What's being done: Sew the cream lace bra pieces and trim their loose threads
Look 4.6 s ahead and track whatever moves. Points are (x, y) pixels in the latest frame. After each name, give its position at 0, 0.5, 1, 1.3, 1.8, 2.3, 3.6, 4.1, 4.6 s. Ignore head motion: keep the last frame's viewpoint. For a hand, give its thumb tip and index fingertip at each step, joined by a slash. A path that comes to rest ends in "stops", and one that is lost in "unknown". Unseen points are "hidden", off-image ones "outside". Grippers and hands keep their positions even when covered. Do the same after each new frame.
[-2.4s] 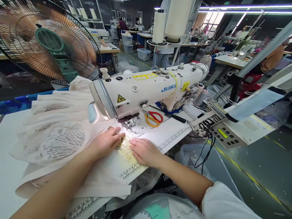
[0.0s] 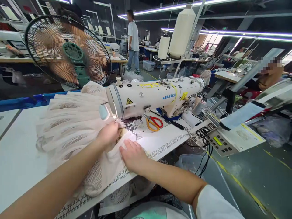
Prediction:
cream lace bra piece: (100, 167) (102, 168) (101, 168) (103, 167) (104, 166) (104, 161) (103, 155) (103, 150) (100, 147)
left hand: (120, 129)/(119, 129) (121, 135)/(121, 136) (125, 141)/(125, 134) (126, 139)/(126, 134) (127, 138)/(126, 133) (126, 136)/(125, 131) (125, 141)/(131, 139) (123, 134)/(129, 135) (120, 127)/(122, 130)
right hand: (121, 155)/(120, 147) (119, 156)/(117, 146) (129, 152)/(127, 145) (129, 151)/(127, 144) (129, 150)/(127, 144) (129, 150)/(126, 142) (131, 146)/(128, 145) stops

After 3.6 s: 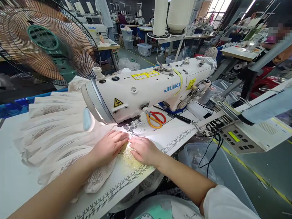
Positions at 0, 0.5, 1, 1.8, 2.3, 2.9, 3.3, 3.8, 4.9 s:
cream lace bra piece: (96, 172) (96, 165) (93, 162) (64, 150) (50, 174) (38, 155) stops
cream lace bra piece: (144, 190) (144, 190) (144, 190) (140, 190) (139, 199) outside (94, 175) (68, 177) (72, 169)
bunch of joined cream lace bra pieces: (55, 120) (55, 120) (55, 120) (62, 117) (61, 114) stops
left hand: (124, 145)/(130, 141) (121, 138)/(127, 136) (116, 130)/(120, 131) (84, 161)/(84, 149) (82, 184)/(88, 165) outside (34, 211)/(53, 184) (118, 161)/(124, 152) (125, 140)/(125, 134)
right hand: (131, 151)/(128, 149) (130, 151)/(128, 149) (131, 149)/(128, 148) (155, 172)/(152, 167) (156, 191)/(160, 193) outside (132, 155)/(129, 154) (125, 145)/(125, 146) (132, 158)/(129, 154)

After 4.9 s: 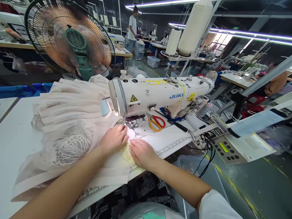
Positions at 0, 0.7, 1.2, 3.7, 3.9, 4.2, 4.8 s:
cream lace bra piece: (75, 152) (76, 150) (74, 147) (93, 168) (93, 175) (95, 175) (93, 172)
left hand: (127, 135)/(127, 131) (123, 143)/(130, 138) (120, 137)/(128, 134) unknown
right hand: (131, 152)/(128, 148) (131, 149)/(128, 147) (135, 145)/(130, 145) (119, 149)/(117, 139) (119, 149)/(117, 139) (126, 149)/(124, 143) (130, 151)/(129, 149)

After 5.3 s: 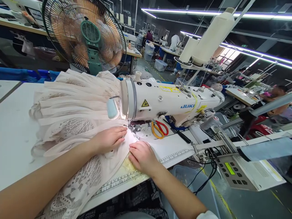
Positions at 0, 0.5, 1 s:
cream lace bra piece: (87, 176) (87, 168) (80, 164)
left hand: (124, 138)/(127, 134) (123, 133)/(126, 129) (120, 150)/(129, 144)
right hand: (129, 156)/(128, 153) (128, 155)/(126, 148) (129, 152)/(128, 142)

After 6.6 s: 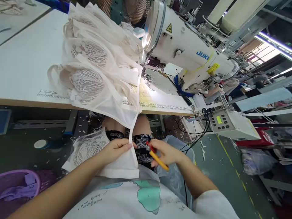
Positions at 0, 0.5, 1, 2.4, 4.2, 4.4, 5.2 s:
cream lace bra piece: (100, 155) (94, 153) (96, 151) (115, 136) (123, 138) (123, 137) (124, 135)
red and orange scissors: (153, 153) (149, 141) (146, 141) (146, 132) (143, 127) (133, 132) (141, 129)
left hand: (134, 145)/(135, 150) (126, 146)/(128, 153) (127, 145)/(128, 153) (133, 135)/(130, 136) (131, 131)/(128, 133) (130, 130)/(127, 135) (130, 129)/(127, 132)
right hand: (146, 169)/(155, 155) (147, 157)/(153, 145) (144, 158)/(150, 143) (138, 138)/(143, 134) (132, 133)/(136, 133) (118, 143)/(131, 135) (128, 136)/(137, 133)

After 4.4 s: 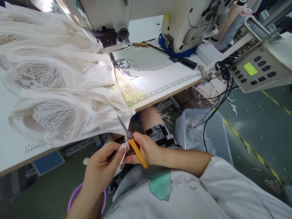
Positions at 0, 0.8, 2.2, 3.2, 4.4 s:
cream lace bra piece: (121, 158) (116, 163) (122, 161) (127, 158) (119, 166)
red and orange scissors: (132, 143) (136, 141) (151, 128) (159, 141) (149, 140)
left hand: (125, 148)/(126, 152) (119, 153)/(120, 154) (124, 143)/(119, 136) (127, 144)/(123, 132) (120, 147)/(116, 135)
right hand: (118, 168)/(132, 147) (120, 163)/(135, 145) (136, 147)/(147, 134) (158, 166)/(165, 143) (143, 169)/(155, 139)

